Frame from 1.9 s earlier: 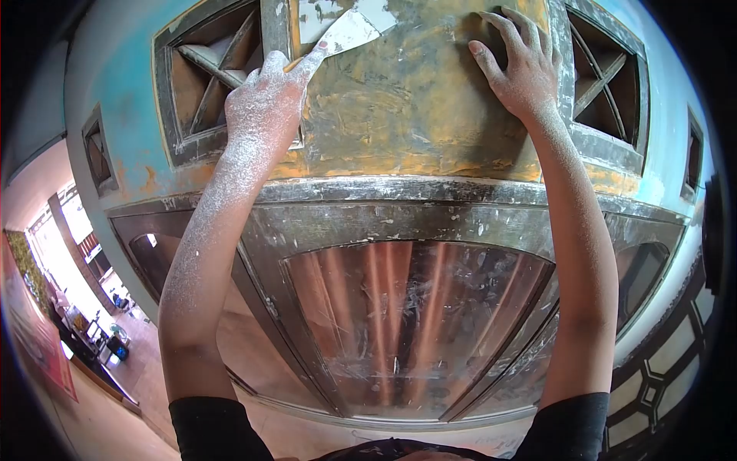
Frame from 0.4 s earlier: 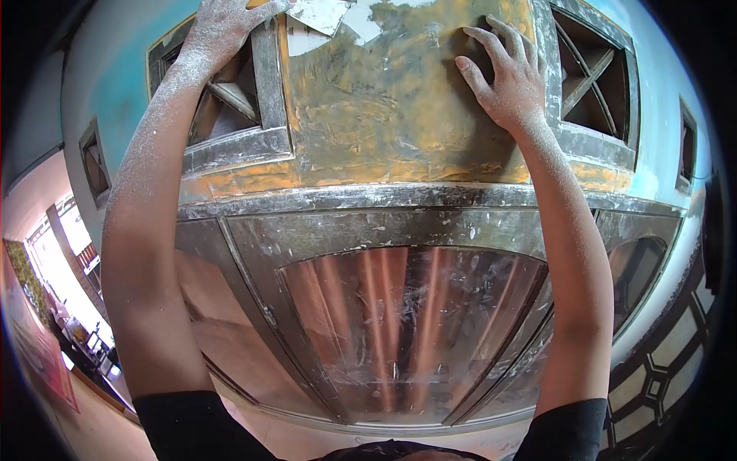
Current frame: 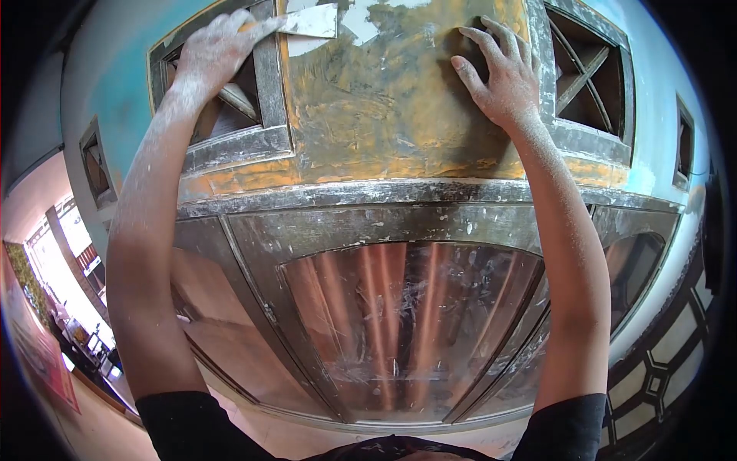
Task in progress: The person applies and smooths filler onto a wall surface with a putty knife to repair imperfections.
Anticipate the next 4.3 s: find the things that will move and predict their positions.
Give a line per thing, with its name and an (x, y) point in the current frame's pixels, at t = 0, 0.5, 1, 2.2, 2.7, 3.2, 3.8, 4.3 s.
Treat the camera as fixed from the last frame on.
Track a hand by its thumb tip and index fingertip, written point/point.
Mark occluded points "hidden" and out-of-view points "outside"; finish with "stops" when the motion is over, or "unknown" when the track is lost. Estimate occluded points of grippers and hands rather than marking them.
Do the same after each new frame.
putty knife with yellow handle: (293, 23) (373, 104) (418, 90) (429, 1) (431, 9) (453, 38) (431, 23) (431, 23)
left hand: (239, 38)/(279, 15) (376, 144)/(368, 107) (416, 127)/(415, 90) (335, 87)/(325, 47) unknown
right hand: (456, 59)/(465, 25) (412, 153)/(415, 110) (425, 120)/(431, 113) outside outside (470, 55)/(489, 59) (442, 29)/(467, 44) (441, 30)/(467, 43)

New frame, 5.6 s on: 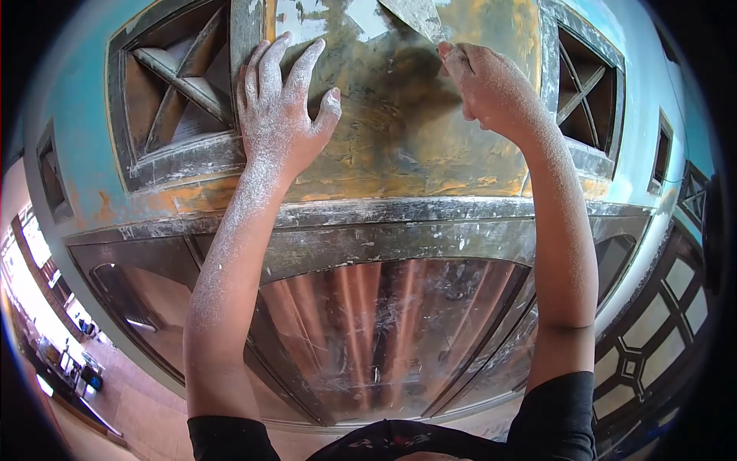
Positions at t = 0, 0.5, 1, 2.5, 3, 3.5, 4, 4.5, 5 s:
putty knife with yellow handle: (433, 32) (463, 21) (446, 8) (479, 64) (461, 69) (470, 58) (470, 55) (462, 63) (438, 58)
right hand: (459, 92)/(445, 48) (484, 32)/(493, 44) outside (497, 82)/(514, 82) (464, 72)/(442, 80) (479, 57)/(456, 71) (477, 54)/(457, 71) (464, 63)/(443, 77) (438, 58)/(419, 72)

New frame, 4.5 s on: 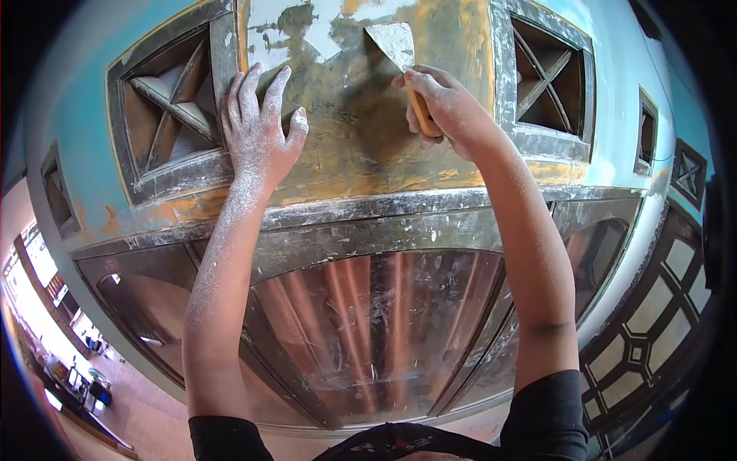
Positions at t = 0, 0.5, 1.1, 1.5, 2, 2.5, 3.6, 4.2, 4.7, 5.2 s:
putty knife with yellow handle: (407, 69) (384, 69) (441, 60) (442, 36) (455, 29) (470, 21) (468, 67) (431, 20) (375, 139) (263, 141)
left hand: (293, 110)/(286, 69) (296, 117)/(287, 72) (293, 121)/(286, 77) (291, 122)/(287, 77) (294, 125)/(289, 79) (316, 51)/(306, 6) (314, 86)/(302, 41) unknown
right hand: (407, 70)/(393, 84) (382, 69)/(371, 83) (451, 63)/(449, 64) (451, 42)/(451, 45) (468, 33)/(469, 39) (481, 24)/(484, 32) (478, 72)/(480, 78) (428, 33)/(418, 28) (389, 173)/(395, 148) (351, 177)/(349, 143)

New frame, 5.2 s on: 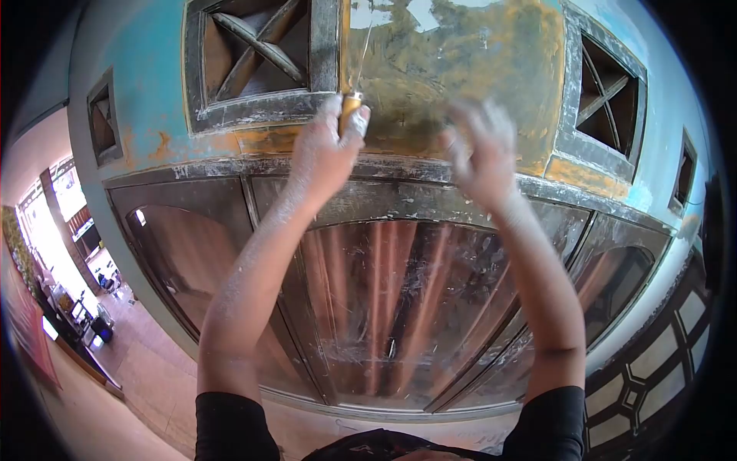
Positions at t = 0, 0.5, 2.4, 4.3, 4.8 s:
putty knife with yellow handle: (356, 88) (369, 27) hidden hidden hidden
left hand: (360, 113)/(352, 102) (377, 64)/(365, 23) unknown
right hand: (440, 134)/(442, 103) (485, 68)/(496, 41) unknown

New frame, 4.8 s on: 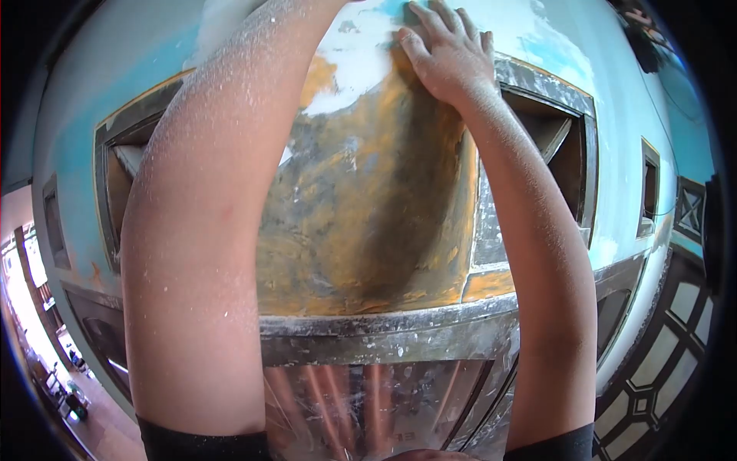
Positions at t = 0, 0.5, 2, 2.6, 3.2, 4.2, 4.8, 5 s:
putty knife with yellow handle: hidden hidden hidden hidden hidden (452, 108) (356, 158) (335, 220)

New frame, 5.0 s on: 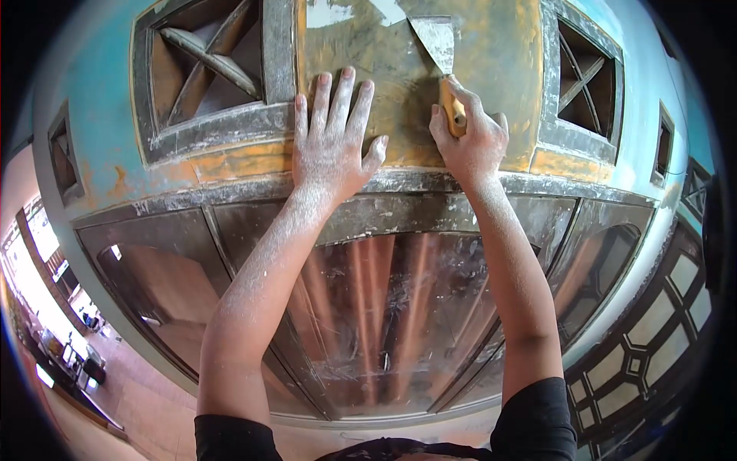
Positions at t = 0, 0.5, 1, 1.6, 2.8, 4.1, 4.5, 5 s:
putty knife with yellow handle: (444, 74) (415, 62) (371, 69) (318, 74) outside hidden hidden hidden
left hand: (376, 134)/(366, 77) (378, 135)/(370, 82) (374, 112)/(357, 67) (290, 129)/(302, 85) (334, 8)/outside outside outside outside
right hand: (436, 105)/(447, 79) (408, 106)/(420, 77) (363, 142)/(387, 79) (459, 48)/(471, 21) (465, 53)/(476, 27) (473, 74)/(484, 37) unknown

